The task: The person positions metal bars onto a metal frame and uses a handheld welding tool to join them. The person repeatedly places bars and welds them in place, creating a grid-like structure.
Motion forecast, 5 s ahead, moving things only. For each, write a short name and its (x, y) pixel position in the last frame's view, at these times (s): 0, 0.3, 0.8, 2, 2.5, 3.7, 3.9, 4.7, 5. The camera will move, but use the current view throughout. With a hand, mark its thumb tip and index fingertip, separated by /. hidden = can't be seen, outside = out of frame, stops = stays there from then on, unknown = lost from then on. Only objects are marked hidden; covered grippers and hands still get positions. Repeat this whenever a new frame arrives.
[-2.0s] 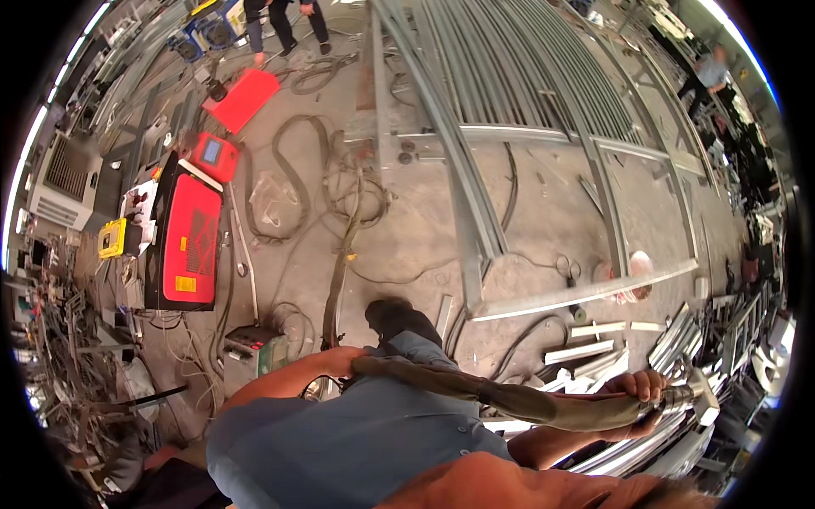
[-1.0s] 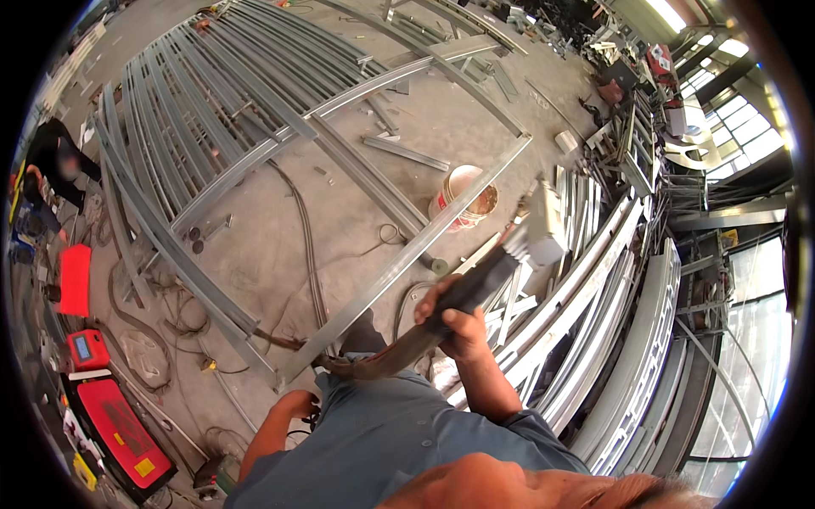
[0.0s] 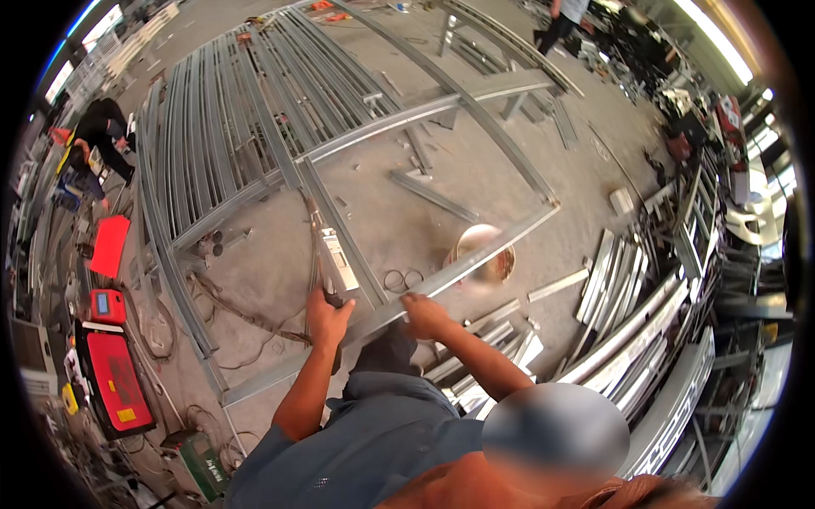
handheld welding gun: (336, 261) (332, 267) (338, 287) (341, 309) (207, 302) (407, 86) (429, 29) (302, 54) (316, 89)
short metal spacer bar: (372, 97) (372, 97) (372, 97) (372, 97) (372, 97) (372, 97) (372, 97) (372, 97) (377, 81)
left hand: (350, 300)/(329, 282) (353, 293)/(334, 287) (354, 312)/(338, 314) (352, 316)/(337, 320) (264, 307)/(238, 313) (421, 97)/(405, 94) (441, 49)/(420, 51) (323, 64)/(310, 74) (337, 100)/(320, 106)
right hand: (403, 328)/(403, 299) (456, 297)/(449, 269) (495, 218)/(493, 201) (501, 113)/(513, 113) (499, 85)/(502, 98) (491, 94)/(494, 99) (490, 94)/(491, 98) (388, 75)/(385, 63) (381, 85)/(378, 82)

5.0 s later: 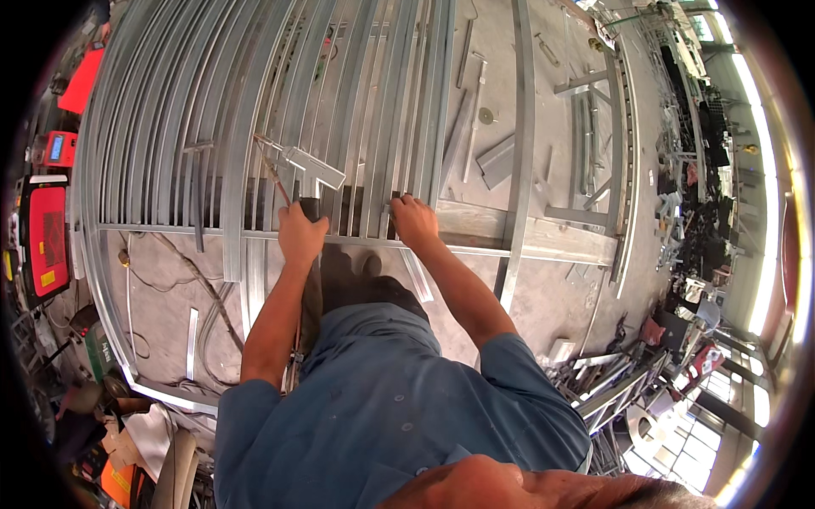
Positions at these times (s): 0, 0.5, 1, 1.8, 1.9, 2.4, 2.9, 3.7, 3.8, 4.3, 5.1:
handheld welding gun: (312, 169) (325, 179) (326, 179) (328, 178) (329, 179) (325, 180) (322, 192) (302, 321) (305, 322) (360, 305) (371, 302)
short metal spacer bar: (397, 200) (424, 182) (407, 187) (391, 181) (392, 182) (398, 182) (398, 182) (398, 182) (398, 182) (391, 181) (386, 180)
left hand: (322, 219)/(300, 205) (336, 225)/(314, 211) (339, 223)/(318, 215) (341, 224)/(319, 214) (341, 224)/(319, 213) (338, 224)/(315, 214) (333, 238)/(309, 226) (307, 362)/(291, 322) (312, 357)/(297, 321) (362, 328)/(352, 298) (377, 322)/(363, 292)
right hand: (395, 217)/(396, 207) (424, 189)/(428, 177) (410, 194)/(413, 183) (395, 191)/(392, 176) (396, 192)/(393, 175) (402, 204)/(407, 191) (396, 209)/(396, 203) (383, 205)/(391, 205) (384, 204)/(392, 204) (378, 201)/(393, 205) (372, 201)/(387, 202)

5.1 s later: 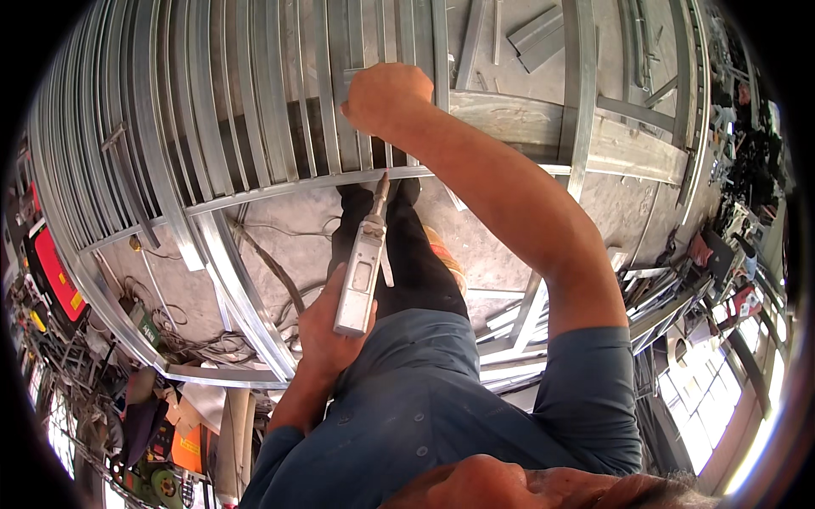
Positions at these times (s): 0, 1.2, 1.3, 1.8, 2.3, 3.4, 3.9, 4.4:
handheld welding gun: (360, 277) (362, 274) (363, 275) (364, 274) (365, 273) (358, 308) (357, 316) (254, 259)
short metal spacer bar: (355, 76) hidden hidden hidden hidden (373, 71) stops
left hand: (373, 305)/(346, 265) (372, 299)/(349, 260) (372, 300)/(350, 262) (374, 299)/(353, 258) (374, 298)/(352, 258) (363, 331)/(342, 299) (364, 337)/(337, 310) (288, 283)/(234, 263)
right hand: (346, 112)/(374, 108) (348, 110)/(372, 106) (346, 108)/(369, 103) (346, 107)/(372, 103) (347, 110)/(375, 108) (453, 250)/(453, 247) (480, 188)/(482, 176) (466, 110)/(470, 110)

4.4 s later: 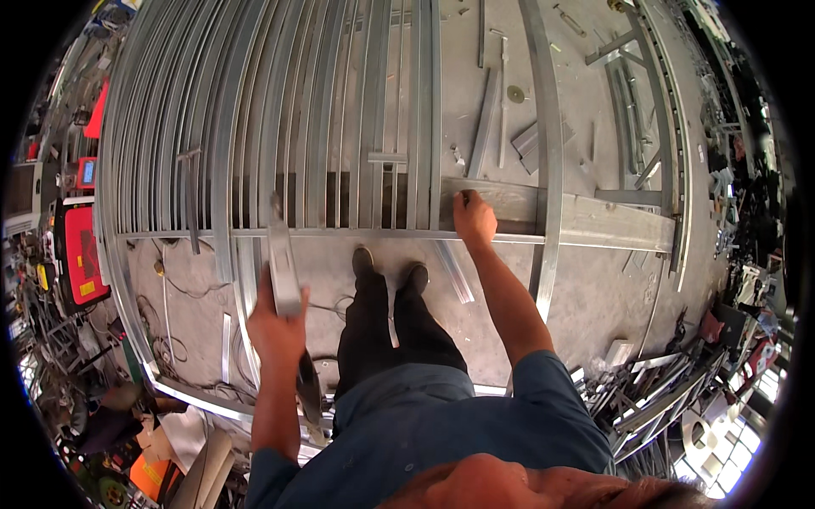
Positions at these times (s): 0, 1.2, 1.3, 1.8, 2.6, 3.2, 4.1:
handheld welding gun: (283, 265) (316, 191) stops
short metal spacer bar: (387, 158) (395, 153) (397, 143) (404, 165) (405, 164) (405, 164) (396, 156)
left hand: (303, 290)/(267, 264) (331, 215)/(310, 201) stops
right hand: (458, 195)/(463, 197) (402, 175)/(392, 162) (409, 150)/(401, 132) (414, 171)/(407, 157) (425, 164)/(433, 145) (434, 216)/(443, 205) (396, 171)/(394, 161)

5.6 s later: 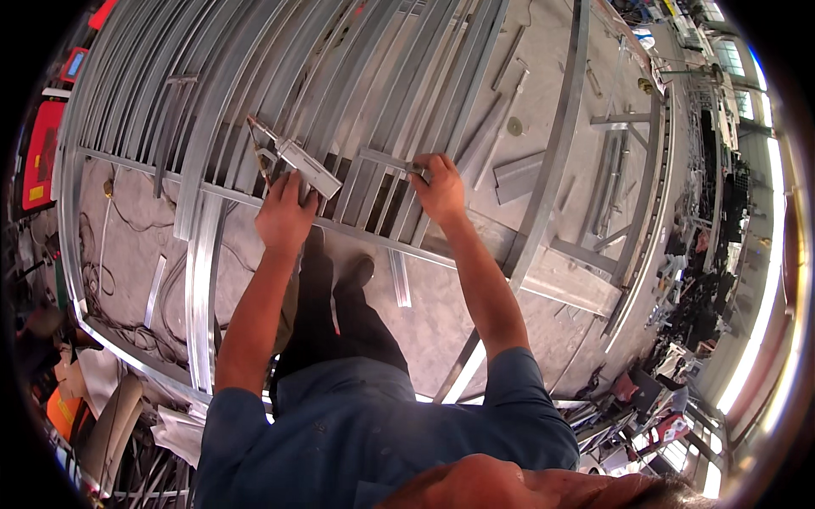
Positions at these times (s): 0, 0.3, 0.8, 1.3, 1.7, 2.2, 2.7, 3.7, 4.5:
handheld welding gun: (306, 167) (306, 169) (305, 167) (300, 170) (299, 170) (301, 169) (303, 170) (337, 332) (351, 308)
left hand: (311, 193)/(296, 171) (310, 194)/(295, 172) (307, 191)/(295, 170) (301, 193)/(288, 173) (299, 193)/(286, 172) (302, 192)/(289, 172) (307, 207)/(289, 168) (351, 356)/(339, 316) (362, 329)/(353, 293)
right hand: (414, 176)/(421, 161) (430, 175)/(443, 157) (490, 163)/(474, 151) (470, 145)/(454, 139) (430, 151)/(453, 135) (410, 176)/(414, 160) (471, 230)/(485, 218) (473, 236)/(481, 233) (477, 238)/(482, 233)

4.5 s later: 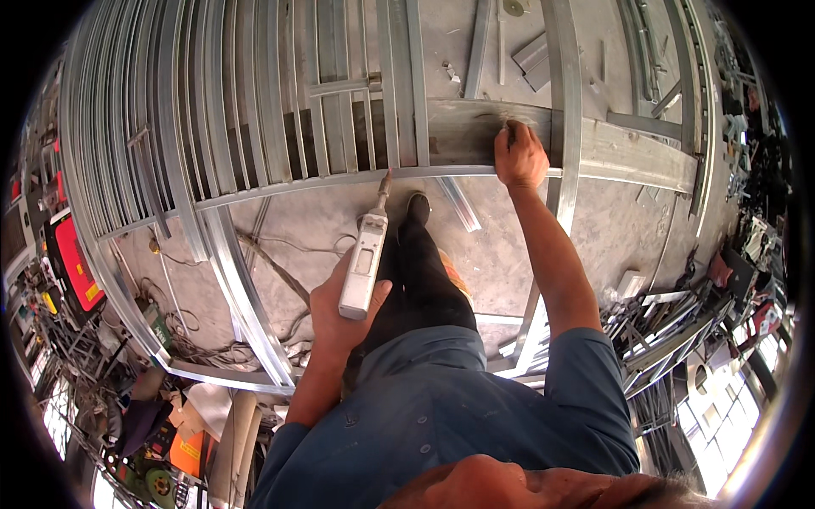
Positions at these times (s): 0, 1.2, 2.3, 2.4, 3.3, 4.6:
handheld welding gun: (364, 265) (358, 284) (371, 271) (370, 270) (369, 269) (395, 266)
left hand: (386, 285)/(362, 247) (379, 308)/(349, 264) (388, 287)/(363, 246) (388, 288)/(362, 245) (390, 289)/(360, 243) (412, 287)/(389, 245)
right hand: (505, 131)/(509, 123) (421, 56)/(442, 45) (519, 136)/(530, 122) (519, 136)/(528, 124) (517, 136)/(524, 126) (516, 136)/(518, 130)

